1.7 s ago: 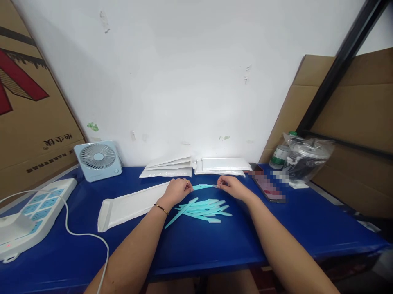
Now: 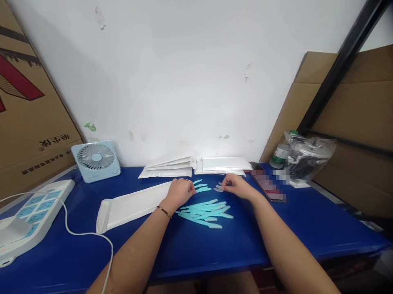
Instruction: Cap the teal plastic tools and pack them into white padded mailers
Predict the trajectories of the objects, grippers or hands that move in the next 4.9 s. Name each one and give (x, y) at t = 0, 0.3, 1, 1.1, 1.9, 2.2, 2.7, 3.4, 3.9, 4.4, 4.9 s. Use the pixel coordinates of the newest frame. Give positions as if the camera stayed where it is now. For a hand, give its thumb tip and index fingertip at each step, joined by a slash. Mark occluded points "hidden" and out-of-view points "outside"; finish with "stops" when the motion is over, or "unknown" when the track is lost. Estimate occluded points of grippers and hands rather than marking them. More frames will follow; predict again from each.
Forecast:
teal plastic tool: hidden hidden hidden hidden hidden hidden (215, 213) (215, 213) (214, 210) (209, 205) (207, 197)
left hand: (196, 191)/(193, 194) (200, 194)/(197, 193) (196, 193)/(195, 191) (201, 198)/(199, 196) (191, 191)/(191, 192) (203, 206)/(201, 204) (194, 198)/(193, 194) (194, 192)/(193, 194) (204, 207)/(204, 210) (204, 203)/(203, 206) (206, 213)/(205, 208)
right hand: (221, 188)/(223, 189) (220, 193)/(220, 191) (222, 189)/(222, 189) (224, 195)/(222, 194) (224, 190)/(224, 190) (222, 205)/(219, 204) (225, 189)/(224, 189) (220, 191)/(220, 193) (224, 191)/(222, 191) (222, 208)/(222, 205) (225, 189)/(224, 189)

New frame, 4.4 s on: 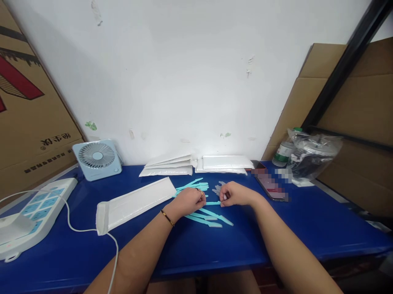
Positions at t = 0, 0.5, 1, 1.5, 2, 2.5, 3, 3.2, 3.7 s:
teal plastic tool: (202, 220) (202, 220) (202, 220) (202, 220) (202, 220) (202, 220) (204, 197) (204, 195) (197, 180)
teal plastic tool: (200, 216) (200, 216) (200, 216) (203, 211) (202, 196) (200, 198) hidden hidden hidden
teal plastic tool: (216, 216) (216, 215) (198, 199) hidden hidden hidden hidden hidden hidden
teal plastic tool: (209, 203) (208, 195) hidden hidden hidden hidden hidden hidden hidden
left hand: (204, 202)/(203, 205) (206, 211)/(205, 206) (197, 193)/(195, 194) (201, 210)/(198, 211) (199, 192)/(196, 193) (198, 194)/(196, 191) (203, 204)/(201, 204) (200, 197)/(197, 199) (194, 180)/(196, 187)
right hand: (223, 207)/(223, 203) (226, 187)/(224, 187) (222, 192)/(222, 193) (220, 190)/(218, 190) (212, 194)/(212, 190) (221, 184)/(221, 185) (215, 196)/(214, 197) (216, 191)/(216, 193) (218, 183)/(215, 179)

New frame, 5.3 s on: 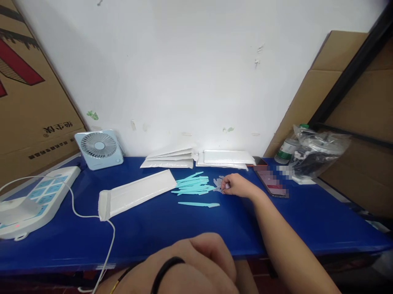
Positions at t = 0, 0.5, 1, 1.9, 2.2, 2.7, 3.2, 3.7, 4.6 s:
teal plastic tool: hidden hidden hidden (196, 190) (199, 190) (202, 203) stops
right hand: (225, 193)/(223, 190) (224, 189)/(223, 187) (221, 190)/(221, 189) (218, 184)/(217, 183) (216, 184)/(215, 183) (218, 192)/(216, 191) (217, 192)/(217, 192) (212, 198)/(212, 198) (218, 186)/(217, 186)

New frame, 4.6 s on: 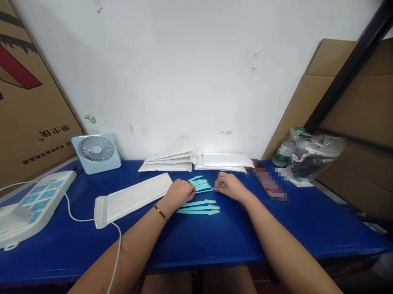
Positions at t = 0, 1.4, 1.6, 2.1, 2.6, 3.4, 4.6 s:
left hand: (193, 191)/(190, 196) (193, 192)/(194, 193) (194, 192)/(195, 194) (196, 197)/(197, 199) (192, 190)/(192, 190) (191, 186)/(190, 188) (191, 187)/(190, 185)
right hand: (217, 189)/(216, 189) (221, 189)/(220, 191) (215, 189)/(215, 190) (213, 194)/(213, 195) (217, 185)/(215, 185) (217, 177)/(217, 175) (224, 189)/(222, 188)

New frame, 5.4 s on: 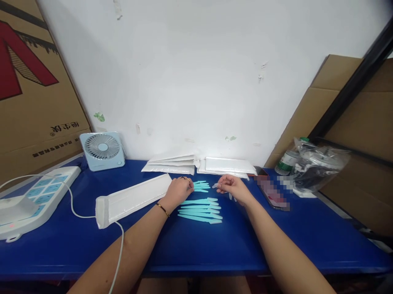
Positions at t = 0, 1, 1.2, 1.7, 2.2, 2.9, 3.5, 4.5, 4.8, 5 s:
teal plastic tool: hidden hidden hidden hidden hidden hidden (197, 187) (201, 186) (202, 196) (201, 195)
clear plastic cap: hidden hidden hidden hidden hidden hidden (225, 185) (214, 183) (213, 196) (211, 192)
left hand: (193, 189)/(192, 189) (201, 197)/(198, 197) (194, 191)/(194, 190) (195, 189)/(194, 190) (195, 189)/(194, 189) (200, 199)/(198, 201) (191, 188)/(190, 187) (196, 188)/(193, 188) (198, 192)/(196, 190) (192, 186)/(192, 183)
right hand: (218, 185)/(220, 183) (223, 186)/(223, 186) (225, 192)/(223, 192) (219, 185)/(217, 185) (221, 180)/(221, 181) (227, 179)/(230, 185) (226, 187)/(229, 188) (217, 187)/(217, 183) (221, 191)/(219, 188) (228, 193)/(226, 191)

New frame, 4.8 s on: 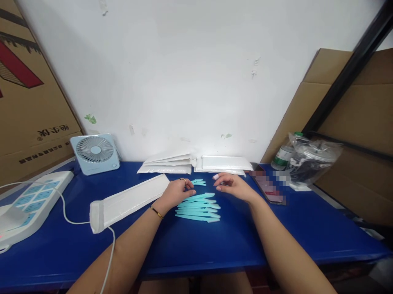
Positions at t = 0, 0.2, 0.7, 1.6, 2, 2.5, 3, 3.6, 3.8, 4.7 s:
teal plastic tool: hidden (194, 183) (197, 182) (203, 187) (198, 193) (198, 193) (198, 193) hidden hidden hidden
clear plastic cap: hidden hidden hidden hidden (228, 187) (228, 180) (213, 179) hidden hidden hidden
clear plastic cap: hidden (224, 190) (221, 184) (215, 184) hidden hidden hidden hidden hidden hidden
left hand: (195, 191)/(193, 189) (189, 185)/(189, 182) (190, 185)/(189, 185) (197, 190)/(194, 191) (187, 186)/(187, 185) (187, 186)/(186, 186) (191, 185)/(189, 186) (192, 186)/(191, 184) (188, 187)/(187, 187) (190, 188)/(190, 191)
right hand: (218, 189)/(215, 186) (225, 190)/(223, 189) (223, 188)/(222, 189) (216, 177)/(218, 182) (229, 188)/(231, 188) (230, 183)/(229, 183) (216, 180)/(216, 179) (222, 177)/(222, 179) (222, 184)/(223, 185) (216, 183)/(215, 185)

